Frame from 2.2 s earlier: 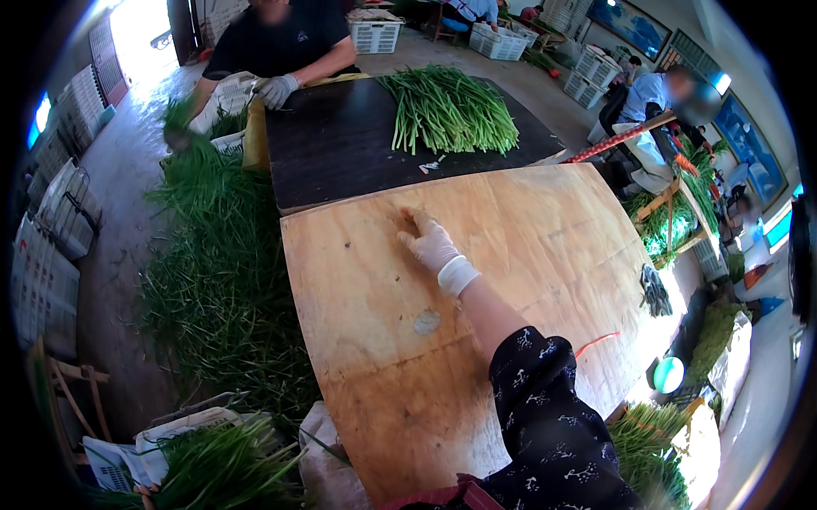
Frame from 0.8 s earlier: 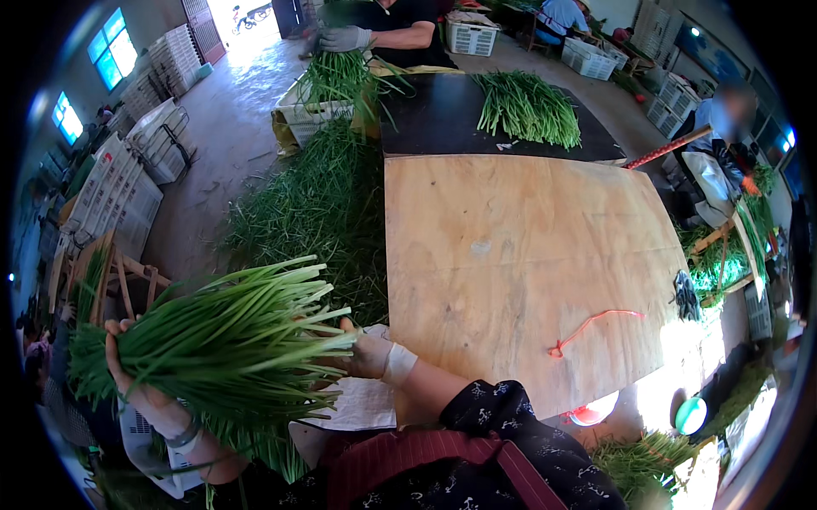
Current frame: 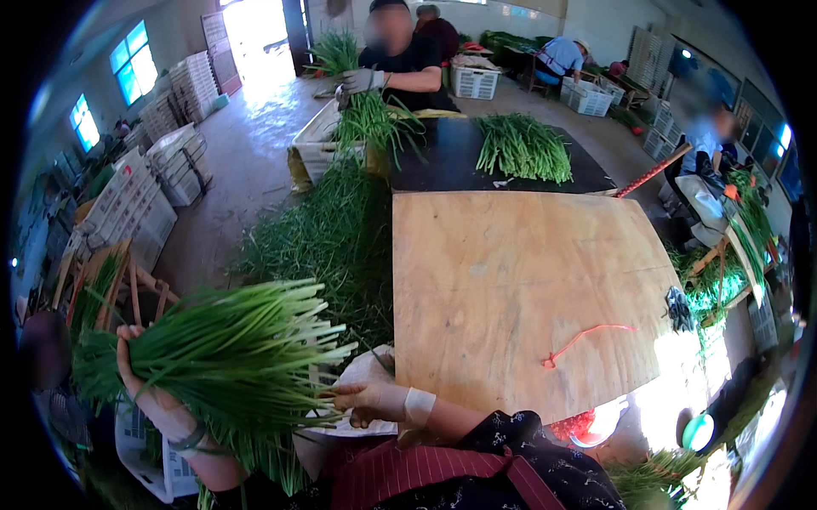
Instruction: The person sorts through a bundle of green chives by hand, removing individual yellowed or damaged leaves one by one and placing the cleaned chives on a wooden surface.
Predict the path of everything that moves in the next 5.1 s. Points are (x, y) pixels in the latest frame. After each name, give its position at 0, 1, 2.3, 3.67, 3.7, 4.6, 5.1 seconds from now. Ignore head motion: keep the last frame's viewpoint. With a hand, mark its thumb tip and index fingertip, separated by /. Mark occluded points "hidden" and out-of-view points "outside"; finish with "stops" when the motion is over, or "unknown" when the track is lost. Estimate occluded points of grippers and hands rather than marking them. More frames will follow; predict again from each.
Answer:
bundle of green chives: (217, 357) (237, 325) (216, 273) (212, 278) (216, 273) (206, 263) (199, 263)
left hand: (123, 345)/(125, 335) (151, 302)/(154, 290) (129, 262)/(128, 247) (132, 269)/(130, 253) (134, 268)/(132, 252) (141, 250)/(126, 232) (123, 244)/(113, 234)
right hand: (334, 402)/(321, 397) (409, 246)/(398, 240) (416, 286)/(392, 287) (338, 310)/(337, 289) (328, 315)/(326, 297) (405, 287)/(411, 279) (324, 345)/(322, 352)

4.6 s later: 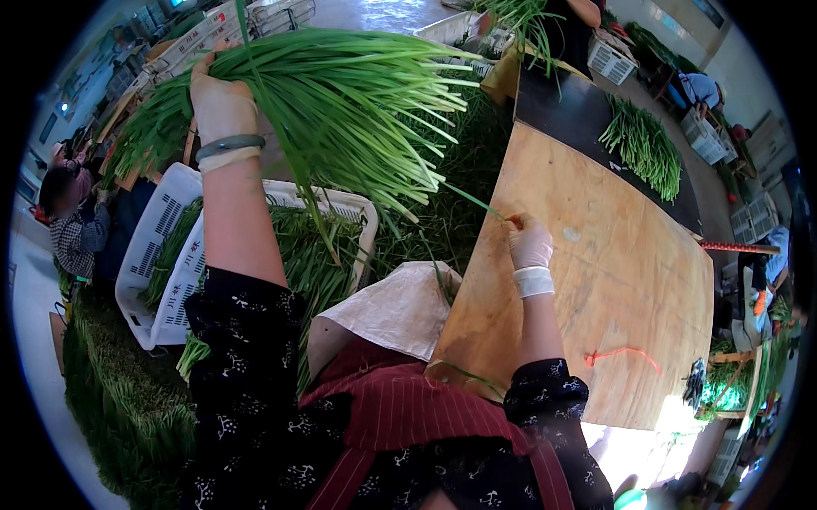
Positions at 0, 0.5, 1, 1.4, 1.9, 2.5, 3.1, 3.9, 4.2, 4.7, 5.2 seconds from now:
bundle of green chives: (306, 105) (299, 102) (320, 98) (328, 95) (324, 92) (386, 52) (439, 44) (383, 55) (352, 70) (373, 103) (381, 73)
left hand: (234, 70)/(221, 48) (214, 57)/(204, 47) (234, 62)/(230, 45) (244, 66)/(231, 45) (243, 54)/(226, 35) outside outside outside (255, 0)/outside (293, 25)/(289, 8) (279, 9)/outside
right hand: (503, 218)/(511, 213) (412, 238)/(404, 246) (426, 176)/(405, 177) (415, 210)/(412, 195) (453, 188)/(457, 169) (483, 190)/(478, 185) (408, 126)/(382, 122) (533, 103)/(524, 87) (507, 122)/(488, 110) (527, 209)/(513, 202) (536, 194)/(539, 177)

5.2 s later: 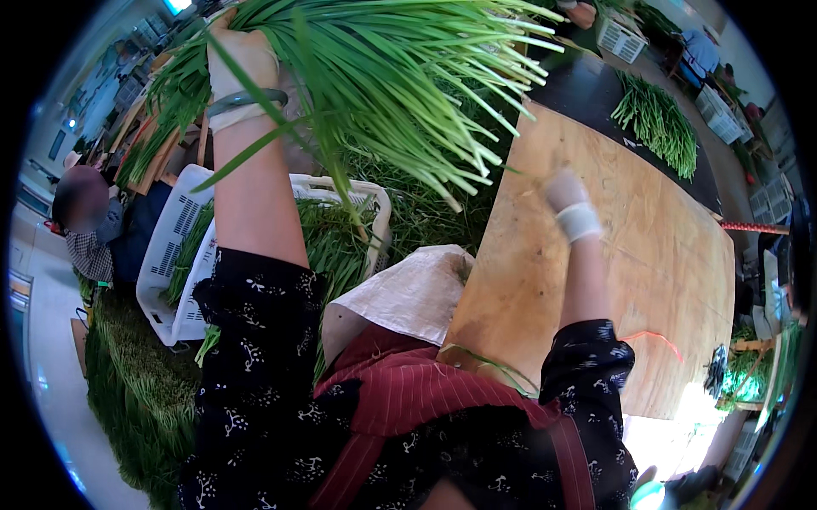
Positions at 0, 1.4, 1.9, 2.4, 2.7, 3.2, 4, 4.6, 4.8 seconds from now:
bundle of green chives: (364, 61) (402, 46) (401, 57) (327, 48) (452, 42) (511, 204) (525, 203) (562, 221) (556, 220)
left hand: (253, 14)/(249, 6) outside outside (244, 5)/outside outside (461, 152)/(463, 147) (495, 129)/(498, 127) (421, 129)/(420, 130) (486, 258)/(484, 248)
right hand: (538, 169)/(539, 152) (428, 201)/(435, 195) (384, 156)/(378, 140) (513, 151)/(527, 129) (632, 183)/(644, 162) (673, 256)/(674, 242) (580, 225)/(584, 192) (618, 270)/(628, 265) (591, 253)/(623, 241)

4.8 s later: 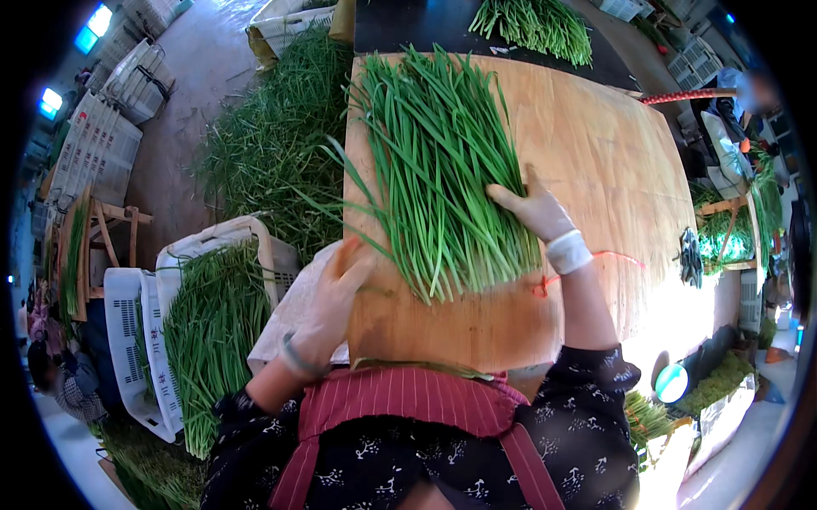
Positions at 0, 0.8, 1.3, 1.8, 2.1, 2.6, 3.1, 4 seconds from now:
bundle of green chives: (440, 172) (404, 189) (387, 185) (412, 187) (424, 196) (425, 197) (430, 195) (420, 197)
left hand: (360, 256)/(362, 241) (400, 247)/(407, 228) (384, 251)/(391, 237) (441, 284)/(381, 210) (378, 226)/(365, 209) (409, 226)/(373, 188) (414, 226)/(384, 171) (423, 223)/(410, 175)
right hand: (488, 200)/(532, 168) (409, 242)/(420, 221) (395, 232)/(395, 223) (459, 233)/(462, 218) (481, 216)/(469, 218) (492, 224)/(507, 203) (506, 282)/(511, 274) (456, 282)/(471, 270)

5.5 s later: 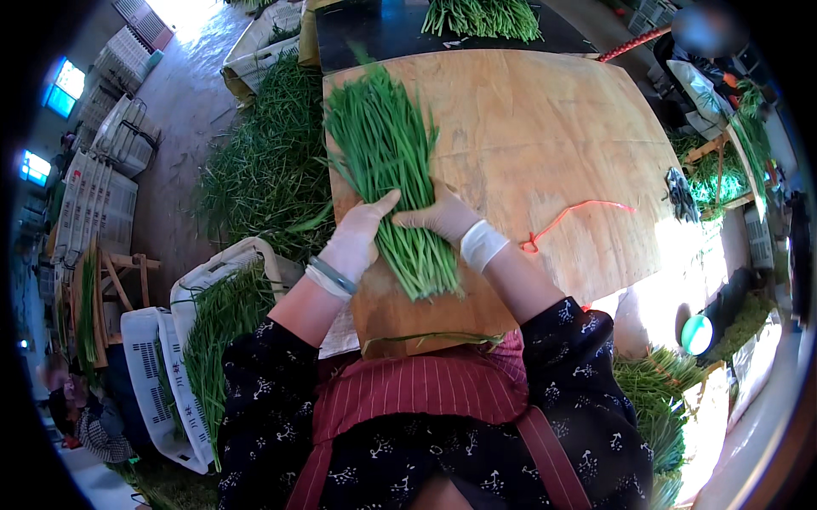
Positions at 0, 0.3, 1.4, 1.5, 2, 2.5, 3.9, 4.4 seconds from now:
bundle of green chives: (393, 178) (394, 187) (388, 170) (394, 175) (559, 135) (554, 165) (560, 191) (568, 185)
left hand: (392, 186)/(398, 184) (396, 186)/(402, 188) (380, 167)/(401, 168) (388, 179)/(407, 181) (587, 169)/(572, 174) (557, 187)/(513, 193) (556, 220)/(584, 201) (561, 214)/(596, 200)
right hand: (395, 222)/(419, 172) (384, 220)/(397, 175) (388, 185)/(413, 171) (394, 193)/(421, 178) (577, 174)/(573, 168) (553, 217)/(591, 161) (556, 320)/(556, 313) (617, 287)/(624, 276)

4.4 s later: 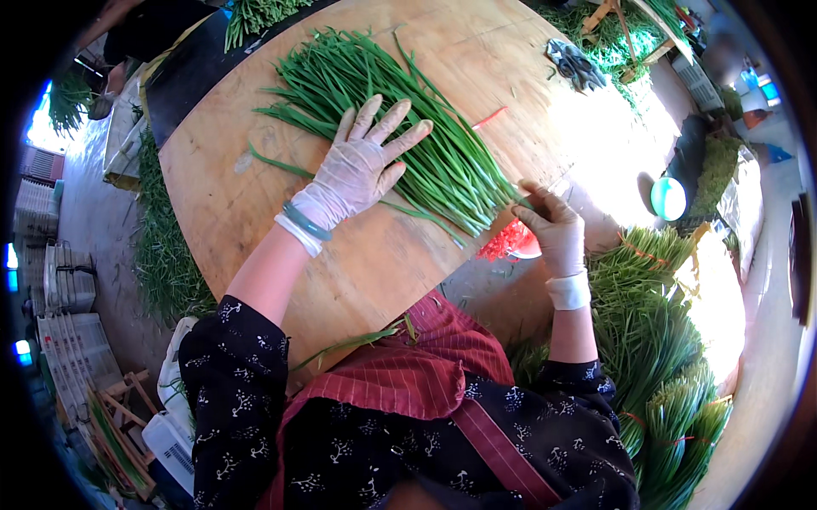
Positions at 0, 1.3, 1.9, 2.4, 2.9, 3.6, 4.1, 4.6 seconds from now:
bundle of green chives: (389, 127) (384, 123) (374, 110) (362, 110) (362, 116) (362, 113) (368, 114) (355, 110)
left hand: (400, 163)/(431, 125) (482, 173)/(490, 153) (493, 167)/(499, 143) (482, 155)/(491, 137) (467, 150)/(479, 149) (483, 166)/(485, 148) (463, 149)/(484, 143) (452, 130)/(469, 121)
right hand: (519, 209)/(525, 190) (628, 188)/(620, 170) (349, 35)/(365, 28) (299, 43)/(300, 48) (283, 46)/(289, 38) (314, 64)/(315, 81) (331, 38)/(338, 35) outside

